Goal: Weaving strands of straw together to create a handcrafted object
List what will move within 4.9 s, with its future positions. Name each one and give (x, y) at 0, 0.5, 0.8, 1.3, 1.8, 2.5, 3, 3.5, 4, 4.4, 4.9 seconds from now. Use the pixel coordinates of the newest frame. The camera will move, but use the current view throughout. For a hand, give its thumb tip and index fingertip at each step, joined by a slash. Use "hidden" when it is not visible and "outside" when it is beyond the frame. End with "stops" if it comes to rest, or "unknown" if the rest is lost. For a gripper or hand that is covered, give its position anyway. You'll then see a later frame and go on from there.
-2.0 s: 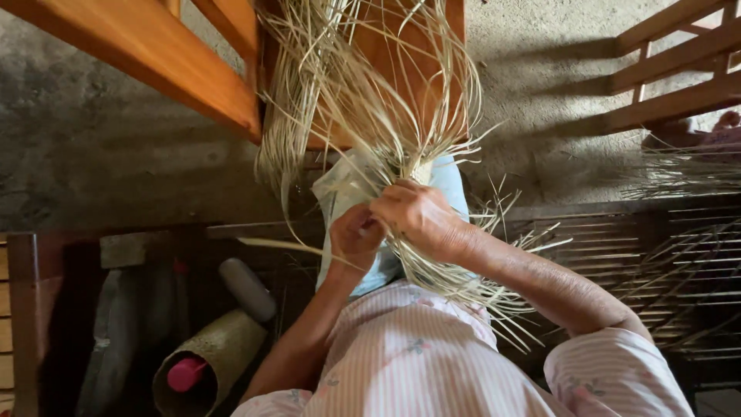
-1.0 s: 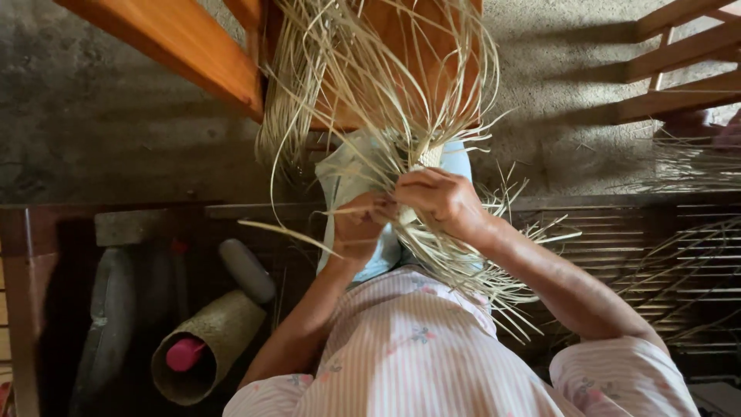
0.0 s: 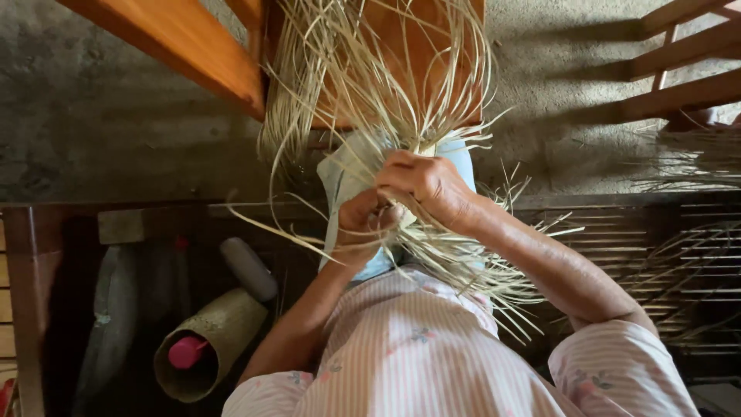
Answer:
partly woven straw piece with loose ends: (415, 183) (412, 177) (413, 179) (411, 181) (411, 180) (397, 172) (414, 169) (412, 177) (413, 175) (400, 180) (402, 178)
left hand: (397, 207)/(392, 201) (394, 204)/(398, 202) (390, 202)/(395, 190) (389, 203)/(394, 204) (379, 210)/(381, 200) (377, 200)/(377, 188) (395, 191)/(393, 179) (397, 184)/(395, 190) (393, 194)/(388, 188) (343, 174)/(342, 169) (345, 171)/(352, 158)
right hand: (383, 190)/(379, 187) (397, 199)/(389, 189) (394, 199)/(387, 195) (383, 191)/(382, 189) (401, 201)/(396, 202) (400, 226)/(392, 201) (389, 213)/(374, 145) (529, 184)/(539, 118) (409, 235)/(411, 213) (431, 236)/(438, 239) (470, 234)/(468, 213)

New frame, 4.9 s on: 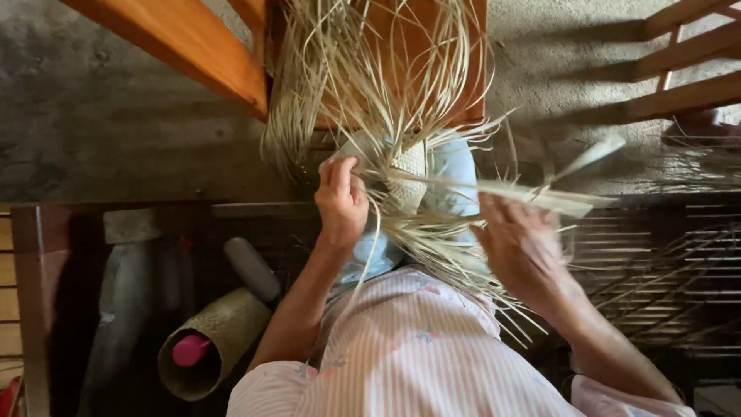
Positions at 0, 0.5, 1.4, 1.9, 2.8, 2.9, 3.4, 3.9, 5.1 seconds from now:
partly woven straw piece with loose ends: (405, 181) (413, 179) (400, 176) (406, 172) (412, 170) (412, 172) (388, 168) (405, 177) (414, 176)
left hand: (349, 174)/(355, 160) (348, 181)/(356, 165) (331, 168)/(332, 153) (342, 171)/(344, 161) (382, 193)/(376, 214) (384, 193)/(377, 211) (361, 192)/(353, 204) (293, 144)/(289, 143) (304, 138)/(300, 140)
right hand: (473, 237)/(472, 215) (420, 245)/(428, 199) (417, 260)/(410, 229) (410, 230)/(421, 201) (405, 217)/(421, 232) (405, 220)/(420, 231) (471, 209)/(469, 202) (402, 229)/(410, 243) (571, 375)/(593, 375)

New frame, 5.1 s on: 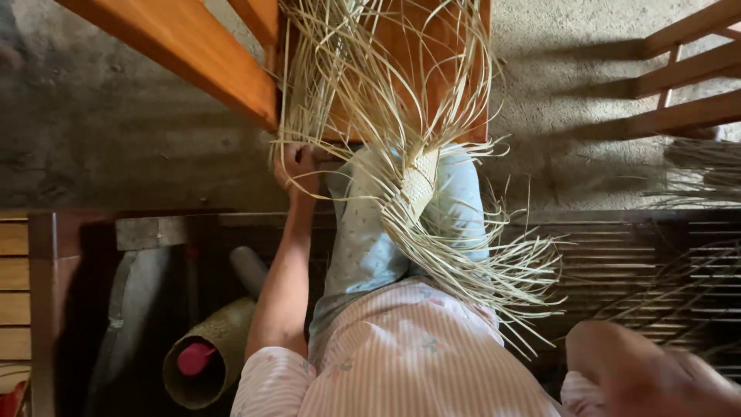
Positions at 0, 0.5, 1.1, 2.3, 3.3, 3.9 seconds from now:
single long straw strand: hidden hidden (389, 249) (327, 198) (455, 160) hidden
left hand: (310, 145)/(307, 146) (309, 150)/(306, 152) (385, 266)/(378, 273) (254, 135)/(253, 138) (370, 200)/(365, 201) (381, 202)/(379, 202)
right hand: (568, 379)/(591, 380) (525, 348)/(518, 334) (395, 267)/(384, 256) (589, 299)/(565, 303) (569, 118)/(566, 121) (389, 253)/(388, 208)

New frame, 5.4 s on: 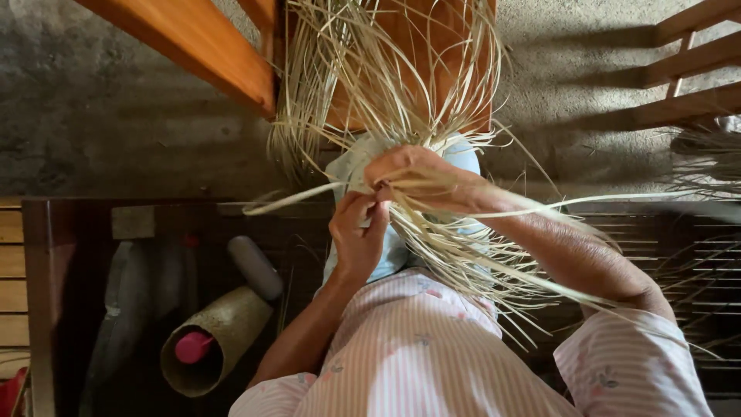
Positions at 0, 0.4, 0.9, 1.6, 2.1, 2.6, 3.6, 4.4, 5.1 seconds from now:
left hand: (386, 201)/(382, 204) (377, 197)/(376, 202) (383, 200)/(380, 207) (389, 198)/(388, 196) (399, 203)/(394, 201) (399, 206)/(396, 206) (405, 199)/(406, 202) (395, 197)/(399, 194) (370, 198)/(376, 219)
right hand: (369, 200)/(385, 199) (373, 194)/(388, 187) (393, 193)/(400, 202) (374, 192)/(389, 198) (384, 195)/(389, 195) (387, 189)/(393, 189) (401, 192)/(406, 197) (404, 194)/(408, 194) (403, 189)/(403, 186)

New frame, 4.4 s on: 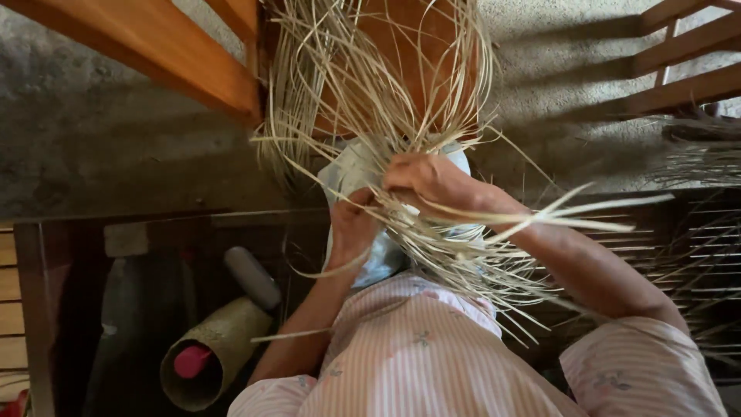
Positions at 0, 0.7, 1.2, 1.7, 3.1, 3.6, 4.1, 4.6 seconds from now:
left hand: (385, 201)/(389, 199) (358, 205)/(367, 224) (389, 198)/(392, 206) (370, 203)/(388, 193) (387, 198)/(383, 198) (395, 205)/(385, 201) (377, 196)/(377, 198) (383, 206)/(372, 200)
right hand: (392, 198)/(396, 198) (391, 194)/(391, 191) (399, 197)/(393, 197) (401, 180)/(414, 186) (376, 219)/(376, 203) (388, 217)/(397, 199) (558, 164)/(531, 158) (389, 258)/(391, 241)

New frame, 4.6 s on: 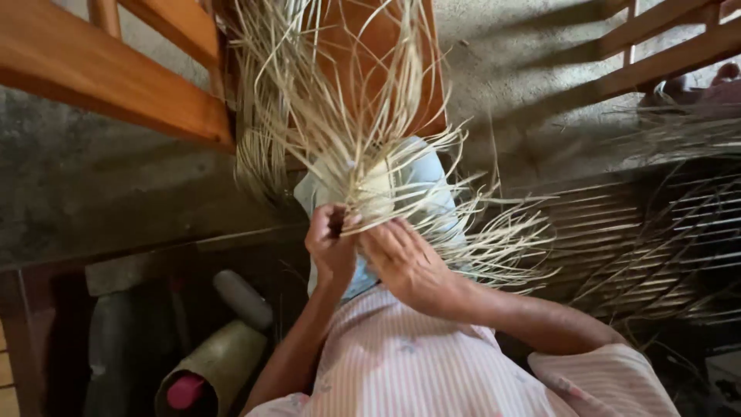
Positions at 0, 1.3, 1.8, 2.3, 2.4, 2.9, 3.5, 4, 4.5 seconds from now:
partly woven straw piece with loose ends: (373, 195) (381, 189) (371, 185) (363, 178) (362, 178) (369, 181) (379, 190) stops
left hand: (358, 215)/(347, 210) (361, 218)/(356, 225) (365, 211)/(357, 193) (349, 203)/(347, 191) (354, 203)/(348, 194) (358, 203)/(354, 202) (355, 204)/(350, 227) (326, 226)/(312, 225) (355, 235)/(349, 236)
right hand: (364, 267)/(363, 250) (375, 233)/(381, 233) (365, 232)/(362, 218) (348, 216)/(336, 200) (350, 213)/(338, 199) (351, 210)/(349, 202) (372, 225)/(404, 232) (376, 233)/(401, 244) (379, 231)/(390, 241)

